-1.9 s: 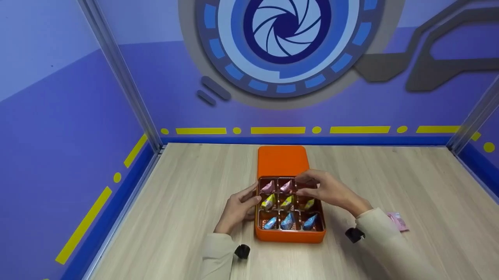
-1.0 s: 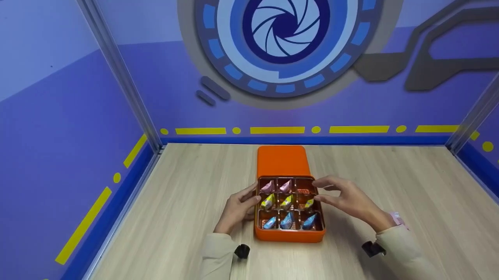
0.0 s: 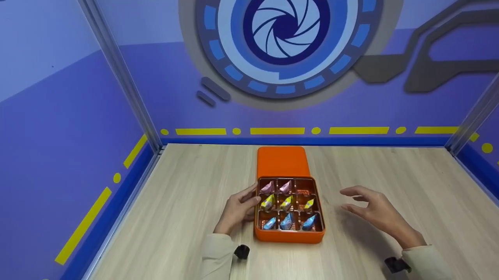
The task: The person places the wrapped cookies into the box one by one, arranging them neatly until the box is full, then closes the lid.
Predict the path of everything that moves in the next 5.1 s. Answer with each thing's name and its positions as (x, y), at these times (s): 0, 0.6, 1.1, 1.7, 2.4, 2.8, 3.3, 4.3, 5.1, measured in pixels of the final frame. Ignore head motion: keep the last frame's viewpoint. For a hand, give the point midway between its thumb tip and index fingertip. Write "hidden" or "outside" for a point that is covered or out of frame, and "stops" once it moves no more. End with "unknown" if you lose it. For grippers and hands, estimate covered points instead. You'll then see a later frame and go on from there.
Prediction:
pink wrapped cookie: (396, 219) (396, 219) (396, 219) (396, 219) (396, 223) (395, 224) (392, 224) (389, 227) (389, 222)
right hand: (342, 202) (361, 205) (372, 209) (385, 219) (394, 225) (394, 225) (394, 221) (391, 228) (388, 223)

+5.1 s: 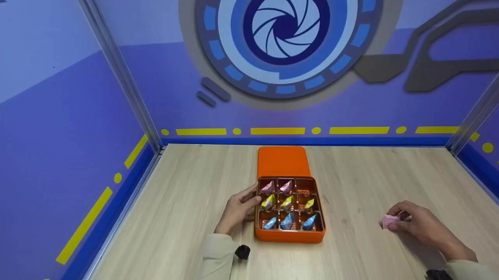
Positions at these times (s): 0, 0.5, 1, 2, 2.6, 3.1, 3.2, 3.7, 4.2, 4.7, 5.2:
pink wrapped cookie: (389, 222) (388, 219) (382, 215) (357, 200) (345, 193) (338, 189) (336, 189) (329, 186) (325, 185) (321, 183) (312, 183)
right hand: (389, 223) (386, 220) (383, 217) (359, 202) (345, 197) (338, 193) (337, 192) (330, 190) (328, 188) (324, 185) (316, 184)

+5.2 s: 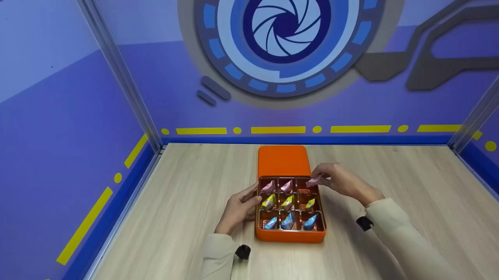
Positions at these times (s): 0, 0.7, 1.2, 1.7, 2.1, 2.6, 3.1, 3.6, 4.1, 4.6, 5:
pink wrapped cookie: (313, 182) (308, 184) (305, 186) (305, 187) stops
left hand: (262, 192) (262, 191) (262, 191) (262, 192) (262, 191) (262, 191) (260, 182) (262, 166) (260, 156) (260, 149) (262, 146)
right hand: (317, 184) (309, 185) (308, 188) (308, 188) (309, 189) (307, 188) (307, 183) (307, 167) (303, 158) (302, 153) (302, 153)

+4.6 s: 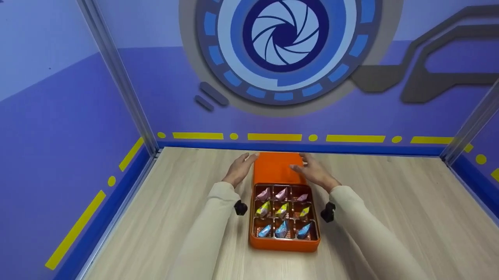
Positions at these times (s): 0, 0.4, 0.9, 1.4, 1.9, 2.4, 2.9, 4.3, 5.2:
orange tin lid: (278, 169) (278, 169) (279, 169) (279, 169) (277, 159) (279, 155) (281, 159) (282, 178) (285, 196)
left hand: (256, 156) (259, 153) (262, 155) (261, 158) (259, 157) (260, 158) (261, 160) (260, 177) (261, 194)
right hand: (297, 161) (298, 161) (298, 168) (299, 170) (303, 162) (304, 161) (305, 162) (310, 180) (313, 198)

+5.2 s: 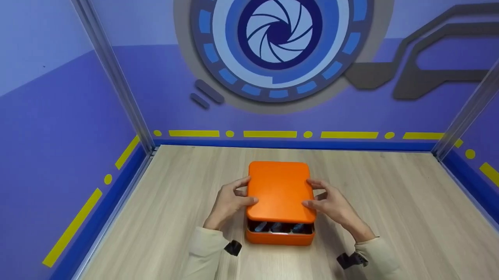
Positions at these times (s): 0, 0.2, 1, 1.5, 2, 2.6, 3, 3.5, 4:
orange tin lid: (280, 191) (281, 195) (280, 201) (279, 203) stops
left hand: (256, 190) (256, 193) (256, 201) (256, 202) (257, 204) (257, 205) (263, 191) (268, 192) (268, 192)
right hand: (308, 193) (307, 197) (307, 202) (307, 203) (307, 206) (307, 206) (303, 195) (296, 192) (295, 193)

